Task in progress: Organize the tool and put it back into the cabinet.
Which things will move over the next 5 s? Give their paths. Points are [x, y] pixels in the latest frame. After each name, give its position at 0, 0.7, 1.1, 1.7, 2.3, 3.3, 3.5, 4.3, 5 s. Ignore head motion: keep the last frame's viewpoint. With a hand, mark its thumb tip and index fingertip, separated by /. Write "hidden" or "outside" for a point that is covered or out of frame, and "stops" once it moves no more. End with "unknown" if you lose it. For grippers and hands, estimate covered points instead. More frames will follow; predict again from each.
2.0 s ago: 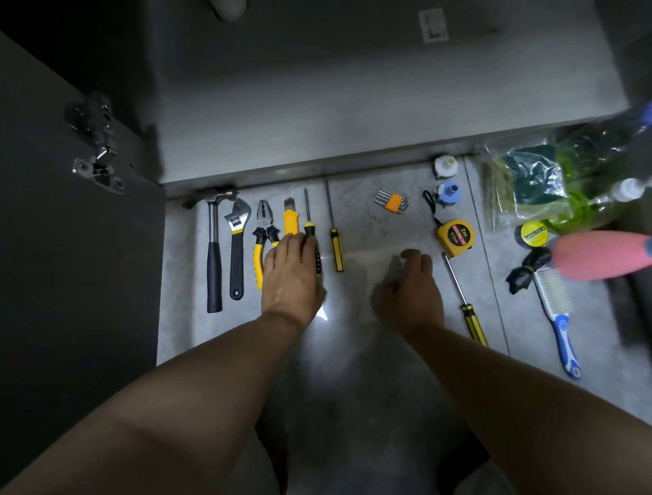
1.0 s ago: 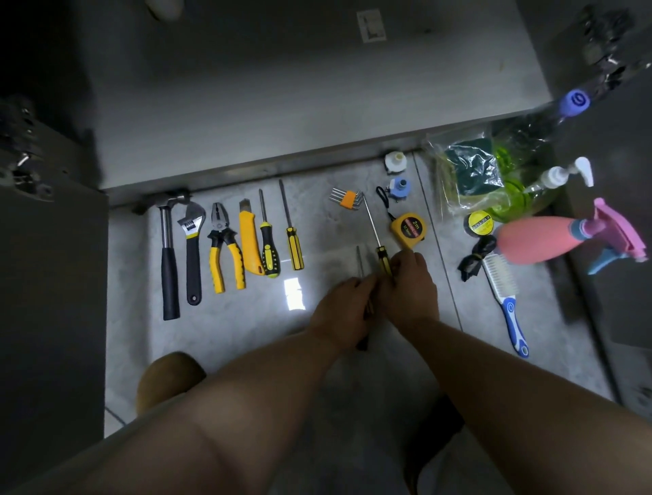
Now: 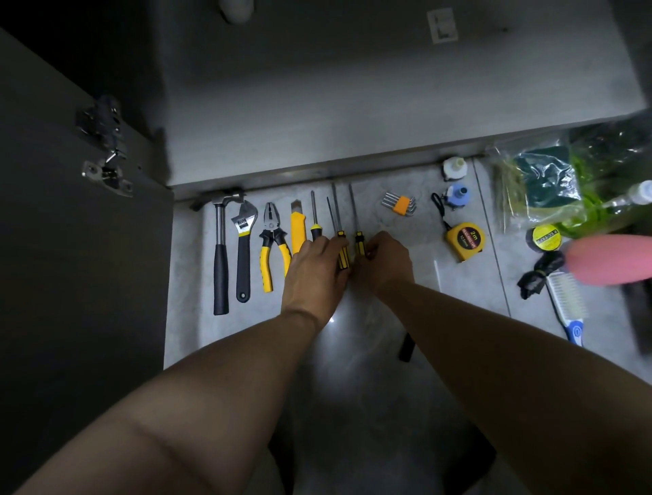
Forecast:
long slim yellow and black screwdriver: [359, 234] [360, 228] [361, 229] [363, 219] [363, 219] [363, 219] [365, 226] [363, 220] [363, 220]
small yellow and black screwdriver: [334, 228] [390, 230] [381, 234] [380, 235] [381, 228] stops
black tester pen screwdriver: [410, 343] [410, 343] [410, 343] [410, 343] [413, 321] [402, 226] [401, 226] [397, 217] [398, 219]
hex key set in orange holder: [400, 204] [400, 204] [400, 204] [407, 181] stops
left hand: [344, 271]/[343, 243] [374, 263]/[369, 233] [361, 268]/[362, 237] [374, 265]/[376, 233] [380, 259]/[380, 234] [367, 278]/[361, 228] [367, 269]/[363, 227] stops
right hand: [363, 257]/[368, 250] [392, 243]/[390, 254] [383, 254]/[393, 251] [396, 231]/[410, 189] [398, 327]/[410, 331] [399, 244]/[415, 231] [401, 245]/[410, 233] [396, 253]/[394, 238] [399, 263]/[398, 236]

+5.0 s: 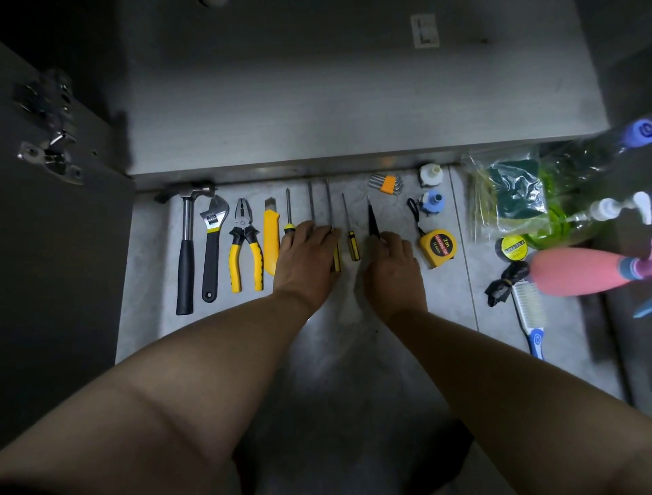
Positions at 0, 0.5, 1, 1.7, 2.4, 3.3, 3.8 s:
claw hammer with black handle: [186, 246] [186, 246] [186, 246] [186, 246] [186, 246] [170, 256] [185, 248]
black tester pen screwdriver: [373, 223] [370, 227] [370, 239] stops
yellow tape measure: [438, 247] [438, 247] [438, 240] [409, 238] [410, 245] stops
left hand: [338, 267]/[335, 225] [337, 269]/[336, 225] [362, 264]/[361, 225] [357, 265]/[359, 225] [366, 234]/[371, 215] [176, 255]/[181, 241] [189, 262]/[177, 254]
right hand: [372, 267]/[372, 240] [376, 251]/[378, 227] [417, 265]/[422, 239] [394, 268]/[399, 235] [411, 256]/[408, 236] [303, 269]/[297, 263] [290, 270]/[283, 274]

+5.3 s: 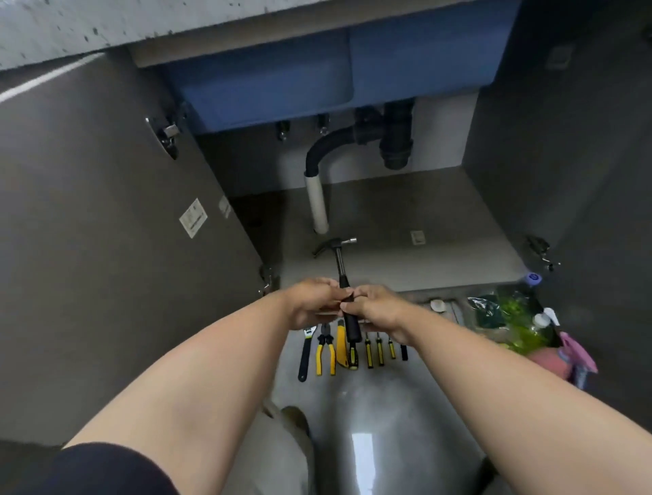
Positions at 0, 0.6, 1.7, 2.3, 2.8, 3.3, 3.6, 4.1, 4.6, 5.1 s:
claw hammer with black handle: [344, 286] [337, 283] [336, 291] [324, 280] [295, 265] [292, 263] [289, 262] [284, 259] stops
adjustable wrench: [307, 350] [306, 347] [331, 285] [332, 269] [347, 277] [343, 272] [340, 273] stops
left hand: [352, 292]/[343, 293] [308, 346]/[305, 345] [334, 288]/[341, 287] [337, 269]/[338, 274] [302, 270]/[305, 265] [301, 279]/[299, 265] [292, 276]/[289, 262] [289, 268]/[282, 260] [283, 268]/[277, 256] [283, 272]/[279, 257]
right hand: [343, 305]/[341, 303] [336, 297]/[333, 293] [340, 306]/[335, 304] [337, 280]/[333, 283] [351, 285]/[347, 290] [346, 282]/[342, 285] [343, 283]/[340, 286] stops

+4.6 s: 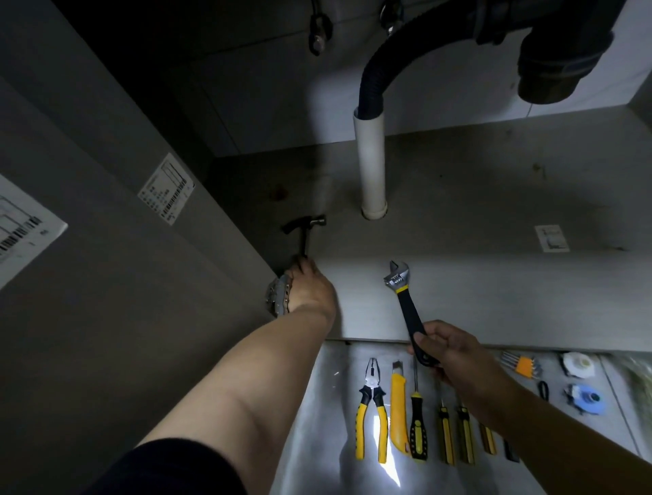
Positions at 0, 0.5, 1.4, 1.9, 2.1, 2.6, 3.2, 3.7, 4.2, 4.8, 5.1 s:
adjustable wrench: [411, 312] [406, 313] [335, 273] [334, 275] [332, 271] stops
yellow-handled pliers: [372, 405] [372, 405] [372, 405] [372, 405] [372, 405] [372, 405] [371, 401] [383, 350] [359, 274] stops
left hand: [311, 277]/[302, 254] [310, 284]/[306, 257] [340, 278]/[343, 280] [331, 305]/[338, 288] [327, 297]/[337, 278] [356, 370]/[360, 355] [389, 429]/[362, 401] [392, 392]/[377, 357] [376, 297]/[353, 288] [395, 405]/[386, 406] [410, 413]/[392, 410]
right hand: [417, 334]/[410, 341] [413, 335]/[404, 338] [398, 331]/[389, 334] [418, 357]/[406, 341] [414, 367]/[404, 344] [425, 389]/[412, 369] [444, 431]/[441, 434] [438, 425]/[432, 426] [444, 416]/[439, 424] [458, 425]/[449, 426] [461, 424]/[456, 429]

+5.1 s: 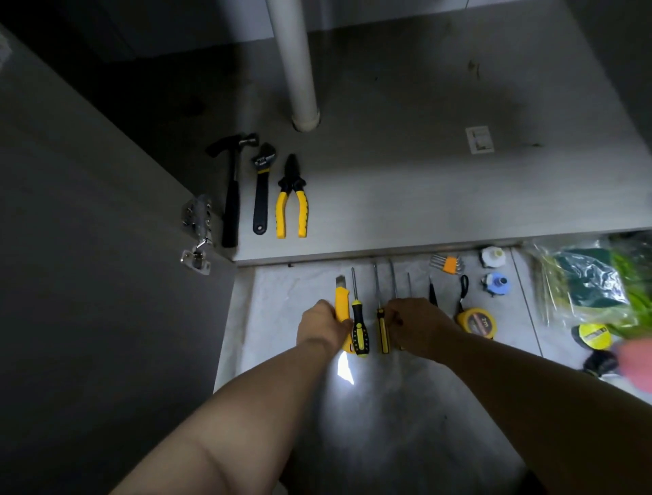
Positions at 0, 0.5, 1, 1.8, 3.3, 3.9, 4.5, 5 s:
yellow utility knife: [343, 313] [344, 303] [337, 217] [320, 192] [322, 188] stops
screwdriver with thick black and yellow grip: [358, 313] [358, 313] [358, 313] [358, 313] [333, 319] [335, 268] [350, 184] [345, 185]
long slim yellow and black screwdriver: [381, 310] [381, 310] [381, 310] [381, 310] [376, 312] [393, 325] [392, 178] [370, 172]
left hand: [350, 318]/[335, 318] [347, 314]/[341, 310] [308, 235]/[311, 211] [288, 242]/[301, 197] [338, 355]/[340, 334] [335, 327]/[346, 294] [366, 218]/[366, 189] [359, 214]/[355, 180]
right hand: [393, 318]/[389, 323] [336, 328]/[349, 329] [344, 238]/[356, 233] [318, 217]/[334, 206] [375, 335]/[384, 324] [399, 346]/[414, 343] [390, 215]/[398, 217] [373, 206]/[381, 204]

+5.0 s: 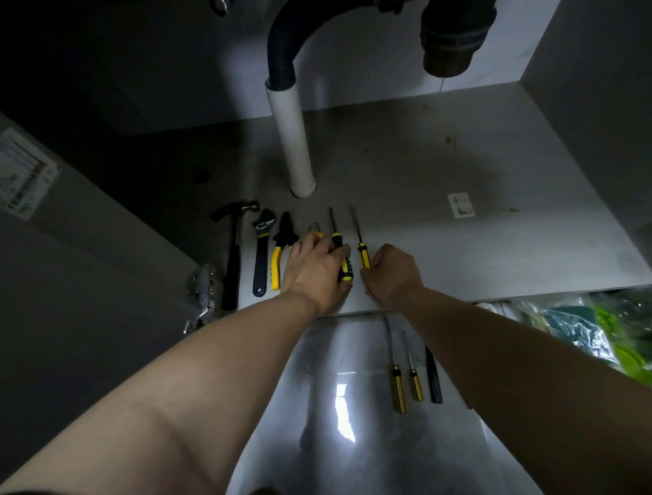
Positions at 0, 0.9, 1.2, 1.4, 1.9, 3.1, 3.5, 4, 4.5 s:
long slim yellow and black screwdriver: [395, 368] [395, 368] [395, 369] [389, 373] [385, 384] [388, 244] [385, 243] [381, 243] [379, 242]
small yellow and black screwdriver: [413, 369] [413, 369] [415, 373] [414, 376] [421, 386] [422, 251] [418, 250] [406, 243] [406, 243]
left hand: [354, 278]/[349, 245] [392, 384]/[394, 368] [395, 420]/[403, 377] [387, 419]/[394, 386] [397, 442]/[396, 405] [408, 276]/[399, 252] [401, 280]/[390, 237] [361, 284]/[346, 236] [351, 282]/[345, 244]
right hand: [367, 269]/[374, 266] [430, 357]/[427, 363] [417, 390]/[426, 383] [412, 388]/[423, 380] [425, 401]/[428, 401] [410, 264]/[417, 268] [411, 263]/[419, 266] [384, 270]/[382, 253] [368, 281]/[356, 253]

